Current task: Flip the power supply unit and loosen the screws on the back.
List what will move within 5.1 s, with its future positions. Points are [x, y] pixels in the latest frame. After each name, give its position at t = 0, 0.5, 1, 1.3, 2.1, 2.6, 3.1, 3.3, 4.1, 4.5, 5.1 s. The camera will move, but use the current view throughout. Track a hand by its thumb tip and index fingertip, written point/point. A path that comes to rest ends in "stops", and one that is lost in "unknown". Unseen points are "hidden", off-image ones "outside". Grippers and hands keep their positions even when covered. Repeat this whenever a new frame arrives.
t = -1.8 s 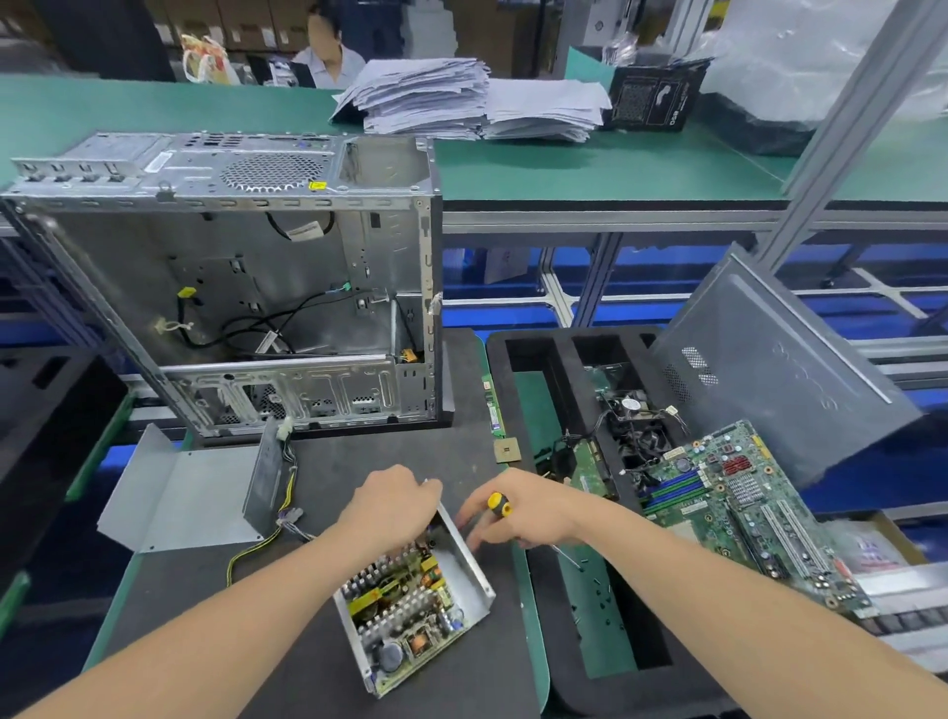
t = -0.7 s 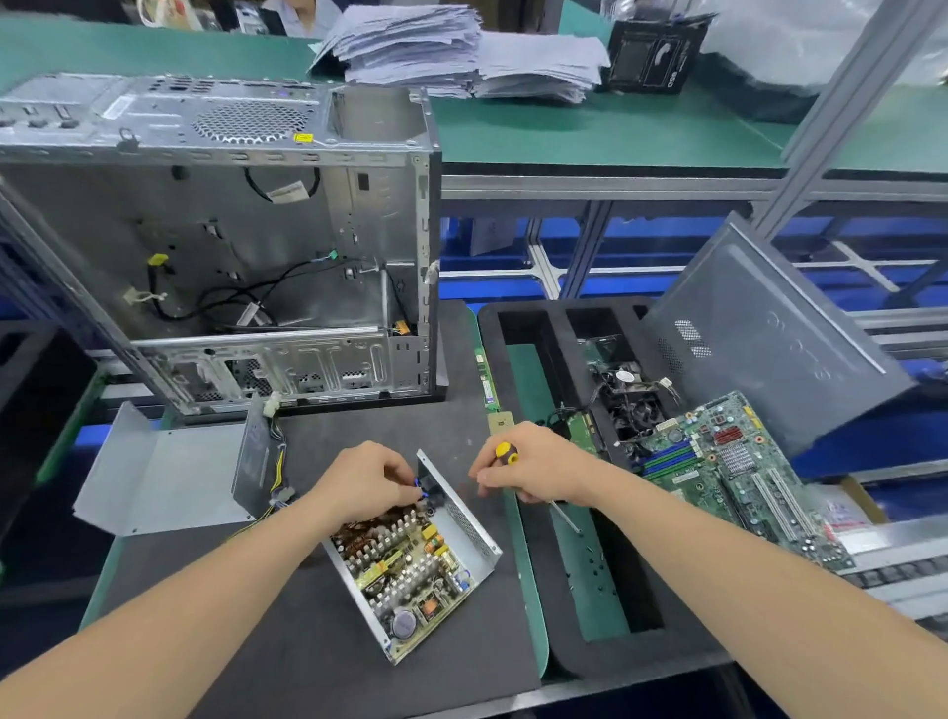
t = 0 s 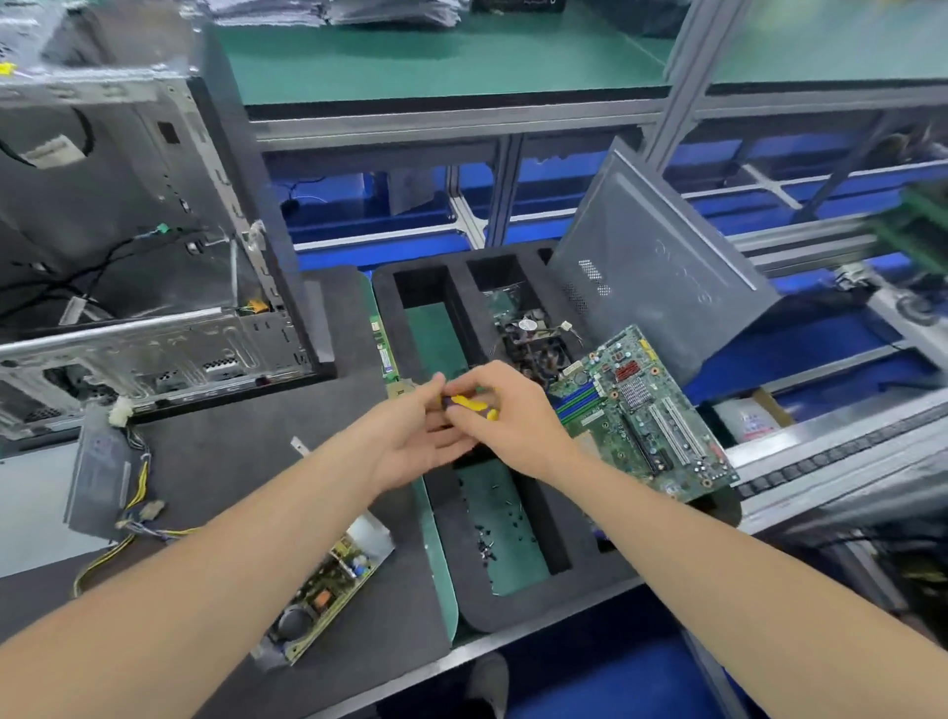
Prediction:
open silver power supply unit: [323, 581] [323, 581] [323, 581] [323, 581] [323, 581] [302, 563] [298, 569] [286, 562] [248, 546] stops
yellow and gray screwdriver: [468, 403] [361, 395] [306, 393] [310, 397] [293, 400] [289, 444] [297, 440] [249, 448] [140, 521] [144, 522] [149, 527]
left hand: [450, 379]/[469, 397] [388, 388]/[384, 396] [337, 384]/[341, 394] [336, 385]/[345, 396] [315, 398]/[290, 418] [323, 447]/[298, 477] [323, 465]/[312, 474] [285, 472]/[283, 475] [212, 466]/[220, 482] [207, 473]/[223, 486] [215, 486]/[219, 494]
right hand: [455, 410]/[451, 400] [514, 509]/[504, 508] [519, 511]/[506, 504] [521, 522]/[509, 516] [479, 488]/[483, 484] [355, 454]/[354, 456] [358, 446]/[355, 444] [342, 426]/[335, 425] [234, 447]/[229, 442] [234, 446]/[232, 445] [239, 445]/[239, 444]

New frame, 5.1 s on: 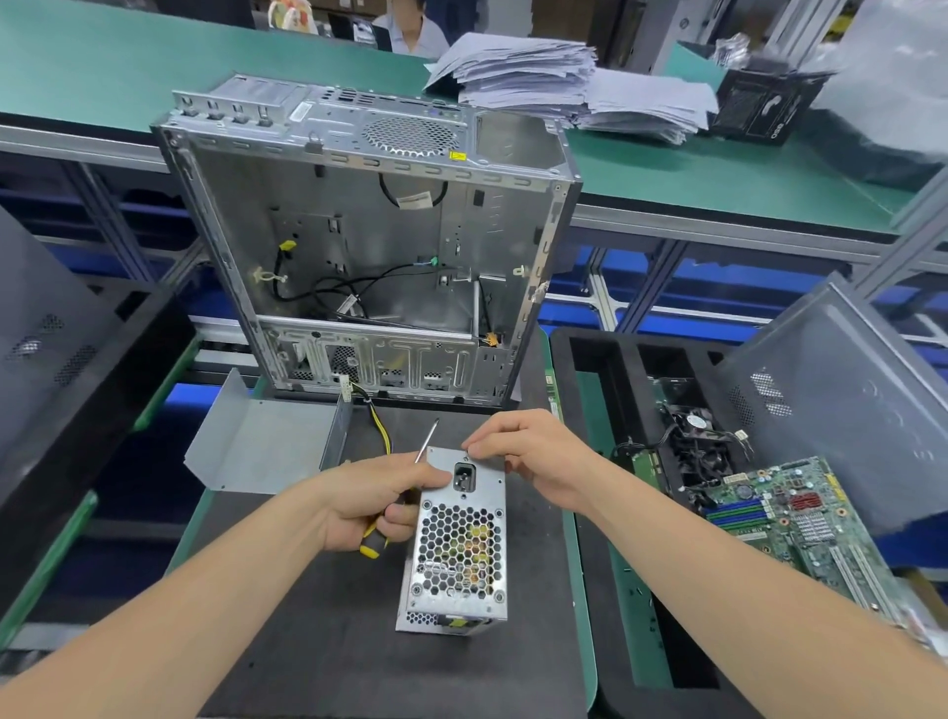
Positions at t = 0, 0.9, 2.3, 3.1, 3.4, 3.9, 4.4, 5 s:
yellow and gray screwdriver: [398, 497] [381, 490] [387, 493] [384, 488] [389, 489] [394, 492] [394, 479] [486, 391]
left hand: [450, 481]/[454, 490] [437, 487]/[447, 480] [443, 482]/[446, 474] [441, 486]/[429, 470] [446, 481]/[436, 480] [449, 486]/[426, 487] [438, 468]/[425, 477] [473, 458]/[471, 475]
right hand: [471, 453]/[468, 452] [461, 454]/[456, 451] [457, 459]/[456, 457] [461, 464]/[464, 449] [460, 464]/[456, 454] [432, 408]/[416, 416] [430, 424]/[416, 433] [458, 390]/[491, 416]

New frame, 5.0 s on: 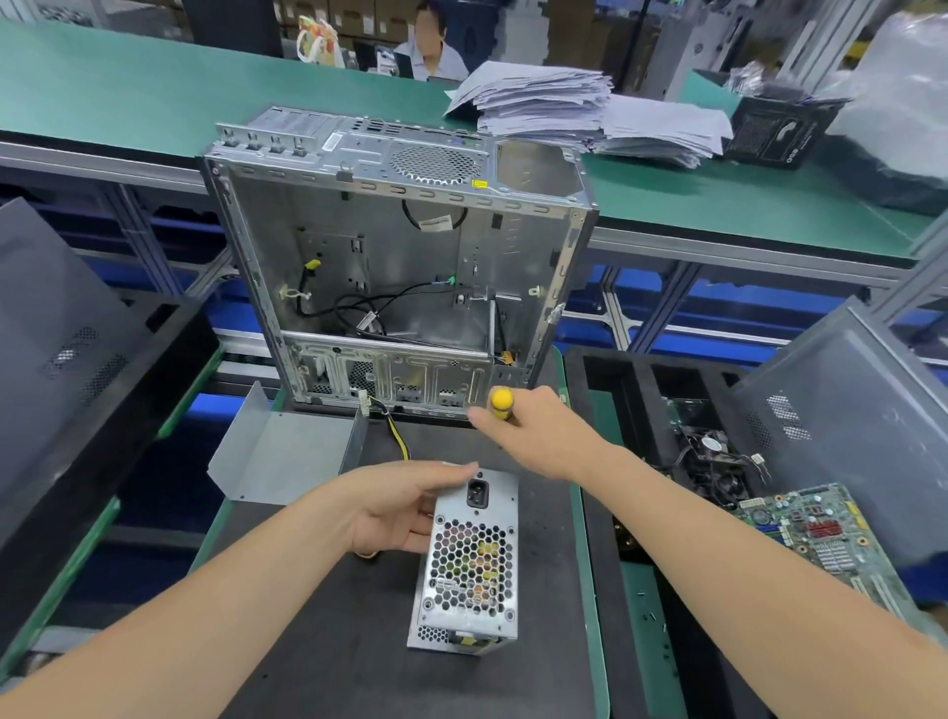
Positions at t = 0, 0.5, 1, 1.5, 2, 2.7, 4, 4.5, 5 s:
yellow and gray screwdriver: [501, 409] [514, 397] [514, 403] [525, 408] [523, 416] [522, 415] [530, 413] [522, 409] [518, 413]
left hand: [488, 475]/[485, 492] [470, 484]/[471, 490] [472, 480]/[476, 489] [466, 479]/[480, 494] [459, 487]/[474, 491] [455, 515]/[470, 491] [470, 509]/[478, 493] [454, 523]/[470, 491] [458, 521]/[476, 489]
right hand: [473, 407]/[506, 434] [493, 405]/[496, 407] [494, 409]/[497, 414] [502, 410]/[508, 412] [505, 416]/[503, 422] [503, 415]/[502, 420] [513, 412]/[511, 417] [504, 406]/[500, 407] [499, 411]/[494, 411]

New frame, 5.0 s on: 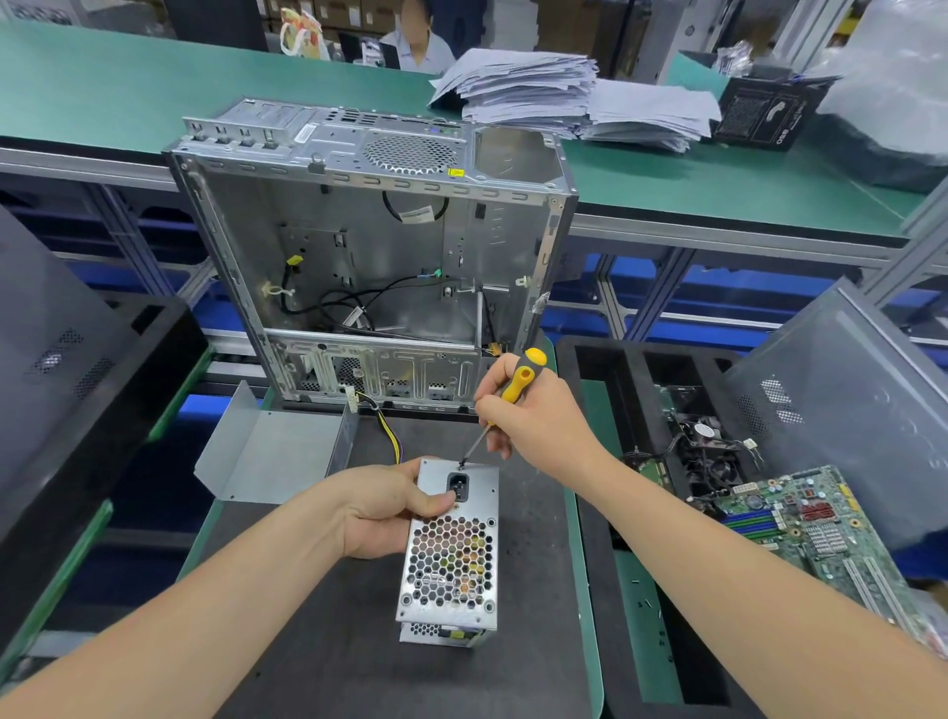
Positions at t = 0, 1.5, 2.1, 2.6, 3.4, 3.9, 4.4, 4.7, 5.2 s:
yellow and gray screwdriver: [504, 405] [480, 411] [480, 401] [498, 398] [496, 402] [492, 406] [481, 413] [486, 408] [488, 408]
left hand: [447, 516]/[465, 483] [454, 510]/[470, 479] [454, 512]/[468, 480] [437, 502]/[446, 454] [448, 468]/[444, 476] [446, 465]/[446, 472] [441, 460]/[442, 475] stops
right hand: [484, 404]/[478, 403] [436, 417]/[472, 411] [468, 386]/[484, 369] [497, 377]/[513, 365] [493, 384]/[511, 371] [485, 386]/[510, 374] [471, 404]/[493, 388] [476, 390]/[502, 382] [479, 393]/[506, 384]

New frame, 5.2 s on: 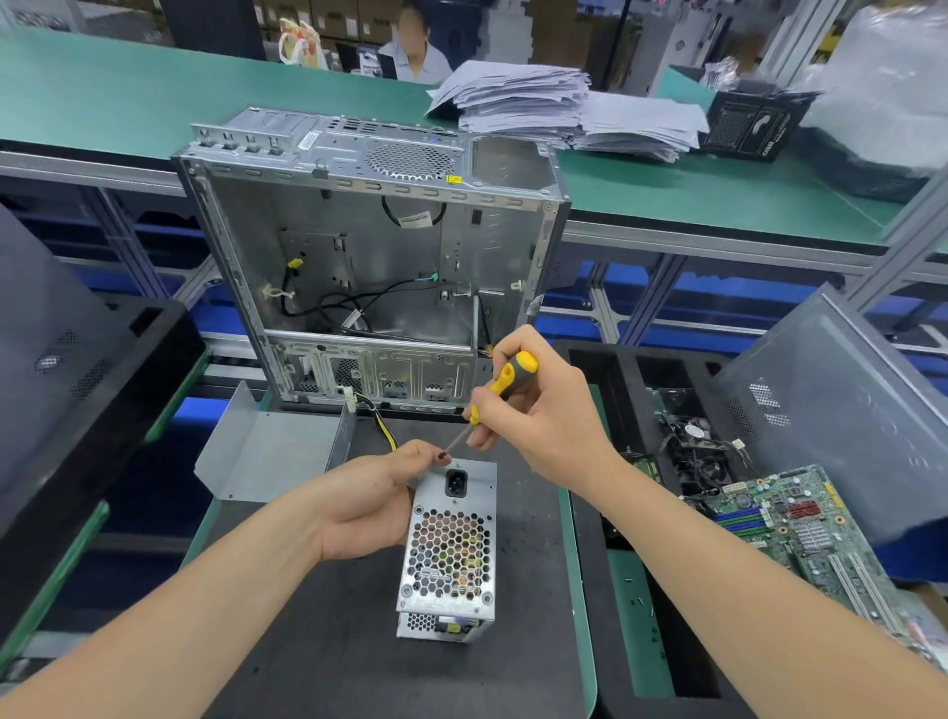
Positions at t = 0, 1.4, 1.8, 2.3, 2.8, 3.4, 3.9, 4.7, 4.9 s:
yellow and gray screwdriver: [484, 403] [492, 401] [489, 400] [488, 400] [486, 400] [485, 400] [504, 399] [489, 407] [487, 406]
small black screw: [443, 458] [448, 456] [445, 454] [443, 453] [441, 451] [440, 452] [462, 452] [458, 460] [457, 461]
left hand: [433, 452]/[445, 467] [445, 457]/[449, 467] [441, 456]/[442, 472] [436, 456]/[438, 472] [435, 455]/[436, 471] [435, 452]/[440, 469] [437, 471]/[459, 462] [436, 473]/[464, 480] [437, 472]/[465, 479]
right hand: [476, 389]/[502, 380] [486, 380]/[510, 373] [482, 381]/[507, 375] [483, 382]/[506, 374] [482, 385]/[504, 376] [476, 379]/[501, 374] [498, 381]/[521, 376] [482, 392]/[502, 384] [479, 393]/[498, 385]

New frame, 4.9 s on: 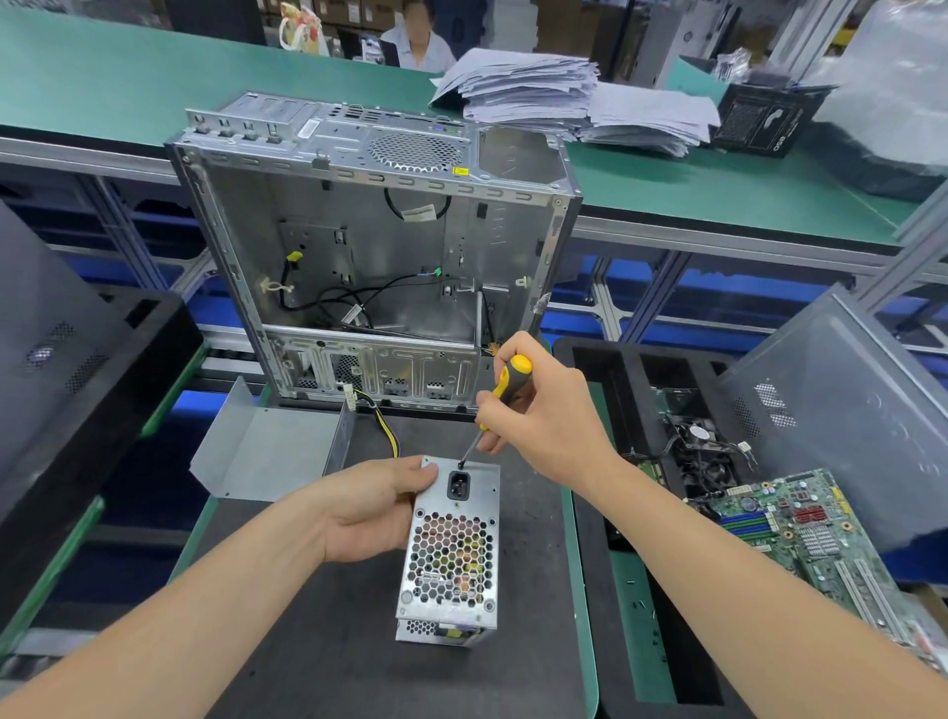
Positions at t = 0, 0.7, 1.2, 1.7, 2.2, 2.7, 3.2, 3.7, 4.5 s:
yellow and gray screwdriver: [492, 409] [471, 410] [473, 416] [474, 418] [462, 411] [466, 416] [461, 412] [465, 420] [467, 420]
right hand: [483, 396]/[504, 387] [449, 388]/[492, 387] [471, 396]/[467, 393] [438, 382]/[493, 386] [433, 406]/[466, 384] [463, 411]/[464, 393] [454, 403]/[462, 396] [438, 395]/[481, 379] [474, 414]/[457, 411]

